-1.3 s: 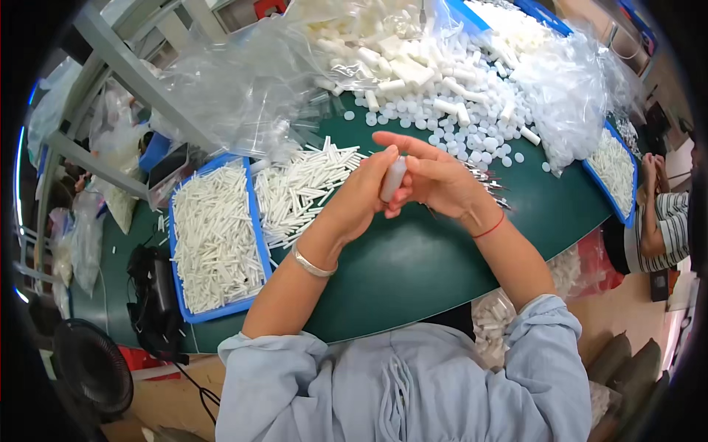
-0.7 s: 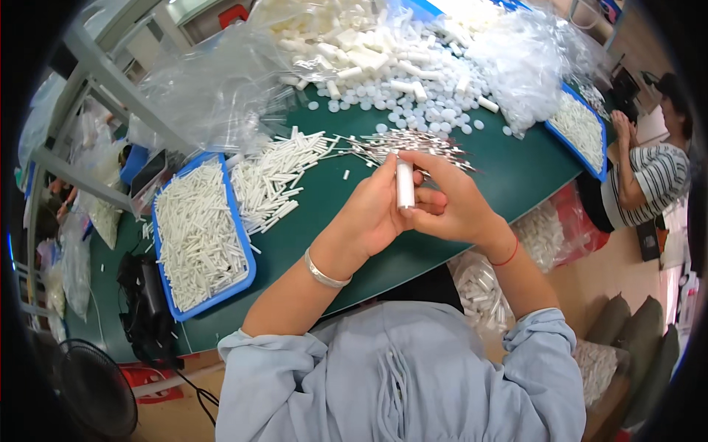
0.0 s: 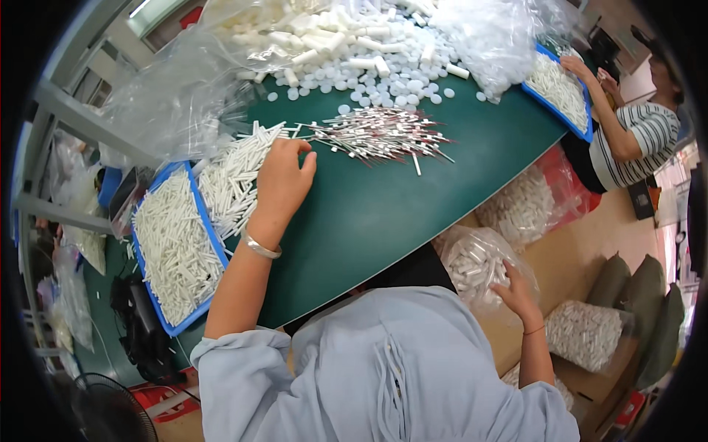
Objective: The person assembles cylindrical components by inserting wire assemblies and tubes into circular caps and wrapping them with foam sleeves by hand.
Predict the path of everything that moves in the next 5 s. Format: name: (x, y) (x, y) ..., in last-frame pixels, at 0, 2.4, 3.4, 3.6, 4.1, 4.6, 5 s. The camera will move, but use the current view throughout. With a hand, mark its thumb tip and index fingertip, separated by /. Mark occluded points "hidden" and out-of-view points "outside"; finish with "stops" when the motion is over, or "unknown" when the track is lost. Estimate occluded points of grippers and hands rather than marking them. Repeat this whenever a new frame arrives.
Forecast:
left hand: (312, 155)/(306, 149) (305, 165)/(302, 163) (306, 168)/(304, 165) (308, 165)/(307, 162) (271, 177)/(273, 173) (273, 349)/(274, 346) (237, 288)/(236, 285)
right hand: (492, 283)/(503, 261) (379, 136)/(381, 129) (361, 156)/(359, 151) (344, 137)/(343, 131) (351, 105)/(347, 109) (344, 131)/(343, 133) (337, 122)/(337, 118)

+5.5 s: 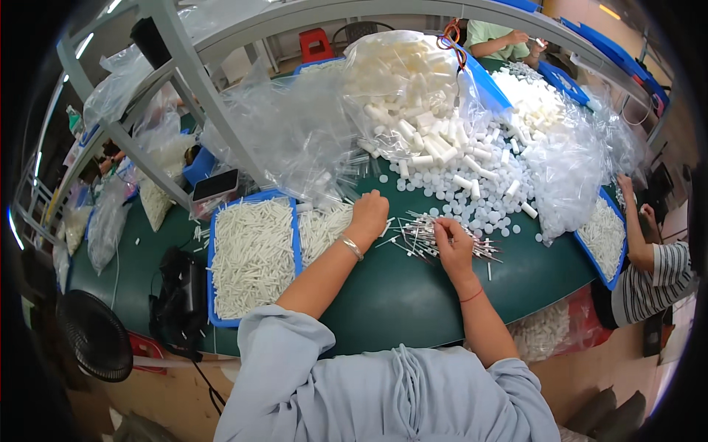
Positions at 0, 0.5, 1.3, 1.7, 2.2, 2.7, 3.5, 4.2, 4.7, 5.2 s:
red wire assembly with white plug: hidden hidden (407, 257) (404, 262) (402, 269) (406, 262) (413, 249) (442, 223) (436, 242) (426, 253)
thin white tube: hidden hidden (392, 254) (393, 260) (395, 268) (400, 262) (404, 248) (460, 222) (454, 242) (446, 251)
round translucent cap: hidden hidden hidden hidden hidden hidden hidden (408, 214) (413, 239) (413, 251)
left hand: (383, 208)/(381, 207) (387, 196)/(386, 193) (385, 259)/(389, 253) (386, 262)/(390, 257) (390, 268)/(391, 262) (396, 263)/(397, 258) (408, 230)/(406, 222) (412, 221)/(412, 207) (412, 244)/(413, 224) (409, 255)/(414, 239)
right hand: (436, 227)/(436, 222) (431, 229)/(431, 226) (408, 260)/(406, 255) (410, 265)/(406, 261) (404, 274)/(397, 254) (410, 268)/(401, 237) (417, 253)/(416, 245) (450, 224)/(448, 219) (439, 245)/(439, 237) (434, 257)/(433, 249)

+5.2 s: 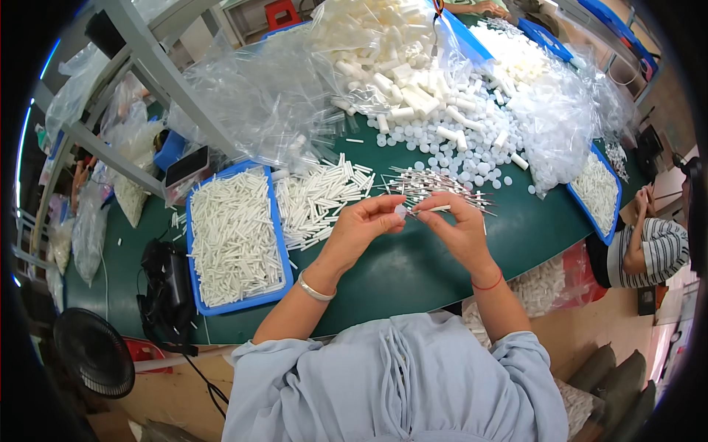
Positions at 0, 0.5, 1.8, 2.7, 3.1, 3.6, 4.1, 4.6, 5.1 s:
red wire assembly with white plug: (415, 212) (410, 214) hidden hidden hidden hidden hidden (400, 231) (402, 233)
thin white tube: (437, 208) (428, 209) (494, 170) (427, 213) (391, 235) (390, 245) (391, 233) (384, 230) (384, 228)
round translucent cap: (400, 211) (404, 216) (475, 170) hidden hidden (403, 235) (406, 219) (407, 226) (408, 231)
white foam sleeve: hidden hidden (447, 136) (397, 215) (386, 236) (388, 242) (392, 227) (391, 233) (394, 239)
left hand: (397, 215)/(400, 198) (398, 213)/(403, 214) (443, 141)/(442, 136) (399, 220)/(404, 211) (389, 236)/(394, 231) (388, 238)/(389, 234) (391, 226)/(389, 211) (390, 234)/(392, 226) (392, 237)/(394, 230)
right hand: (424, 215)/(422, 207) (415, 215)/(413, 210) (485, 168)/(479, 166) (415, 215)/(414, 208) (414, 235)/(406, 226) (404, 249)/(390, 221) (405, 231)/(396, 206) (412, 233)/(406, 218) (410, 240)/(406, 224)

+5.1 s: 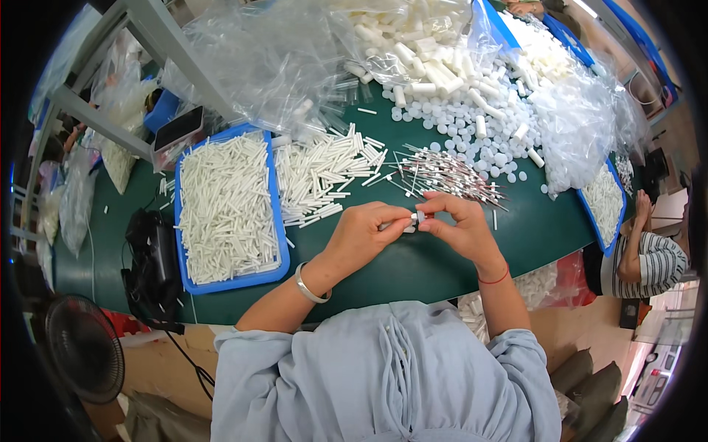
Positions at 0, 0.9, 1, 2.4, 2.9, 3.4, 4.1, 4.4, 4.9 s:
round translucent cap: (420, 219) (421, 209) (420, 210) hidden hidden hidden (446, 280) (451, 272) (445, 267)
white foam sleeve: (405, 225) (407, 213) (405, 213) (412, 223) (402, 280) (419, 280) (432, 270) (434, 263) (427, 258)
left hand: (403, 223)/(405, 216) (404, 207)/(407, 199) (404, 207)/(403, 196) (394, 219)/(399, 211) (392, 272)/(390, 270) (408, 266)/(404, 274) (411, 270)/(412, 262) (418, 272)/(419, 255) (415, 265)/(414, 250)
right hand: (421, 228)/(419, 211) (421, 222)/(422, 204) (419, 221)/(420, 203) (424, 238)/(426, 224) (413, 295)/(417, 281) (431, 294)/(438, 278) (432, 281)/(438, 265) (435, 274)/(444, 255) (428, 269)/(433, 250)

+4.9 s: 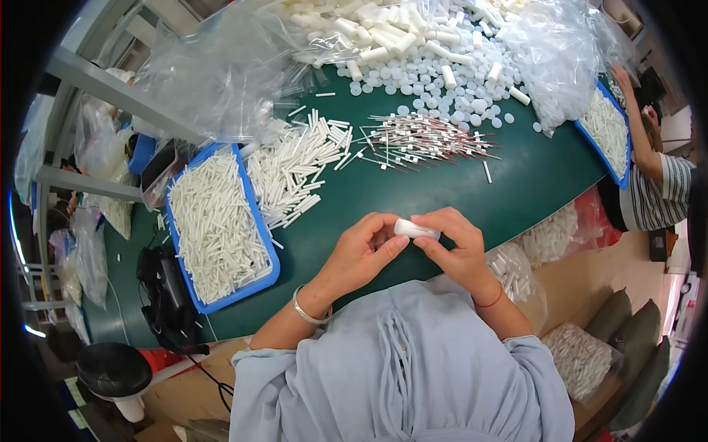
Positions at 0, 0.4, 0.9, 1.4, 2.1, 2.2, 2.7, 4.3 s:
white foam sleeve: (414, 230) (393, 242) (381, 241) (384, 243) (388, 247) (389, 250) (416, 249) hidden
clear cylindrical casing: hidden (382, 242) (380, 242) (383, 244) (388, 247) (389, 250) (416, 249) hidden
left hand: (403, 240)/(401, 224) (403, 246)/(395, 234) (388, 217)/(404, 225) (385, 217)/(391, 242) (390, 220)/(400, 245) (390, 220)/(401, 246) (408, 206)/(435, 233) (328, 140)/(327, 134)
right hand: (419, 242)/(417, 220) (407, 245)/(396, 230) (394, 235)/(385, 210) (384, 238)/(365, 215) (397, 220)/(372, 213) (399, 223)/(374, 214) (417, 272)/(420, 223) (391, 114)/(393, 111)

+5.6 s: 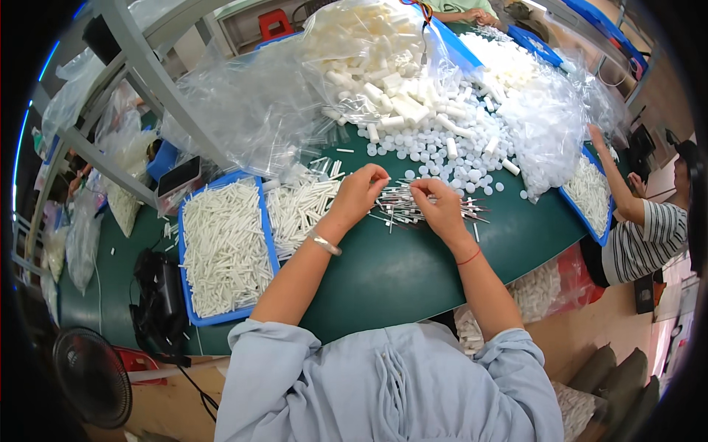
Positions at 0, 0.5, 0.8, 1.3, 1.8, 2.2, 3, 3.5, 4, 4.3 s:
red wire assembly with white plug: (410, 186) (403, 191) (400, 200) (408, 218) (434, 206) (449, 186) (436, 212) (434, 209) (429, 216) (420, 222)
thin white tube: (386, 180) (388, 191) (393, 201) (420, 195) (445, 190) (464, 186) (456, 213) (454, 209) (449, 216) (436, 221)
round translucent cap: hidden hidden hidden hidden hidden hidden (409, 204) (407, 212) (406, 213) (411, 223)
left hand: (384, 182)/(381, 177) (387, 195)/(390, 191) (389, 208)/(389, 202) (401, 219)/(403, 213) (417, 185)/(417, 175) (407, 176)/(408, 169) (403, 202)/(411, 192) (400, 212)/(408, 200) (401, 217)/(406, 204) (405, 221)/(411, 215)
right hand: (414, 191)/(415, 186) (413, 197)/(413, 191) (409, 207)/(404, 195) (415, 220)/(408, 198) (433, 210)/(434, 202) (453, 188)/(450, 184) (442, 217)/(440, 206) (440, 214)/(437, 203) (434, 221)/(433, 213) (423, 226)/(423, 220)

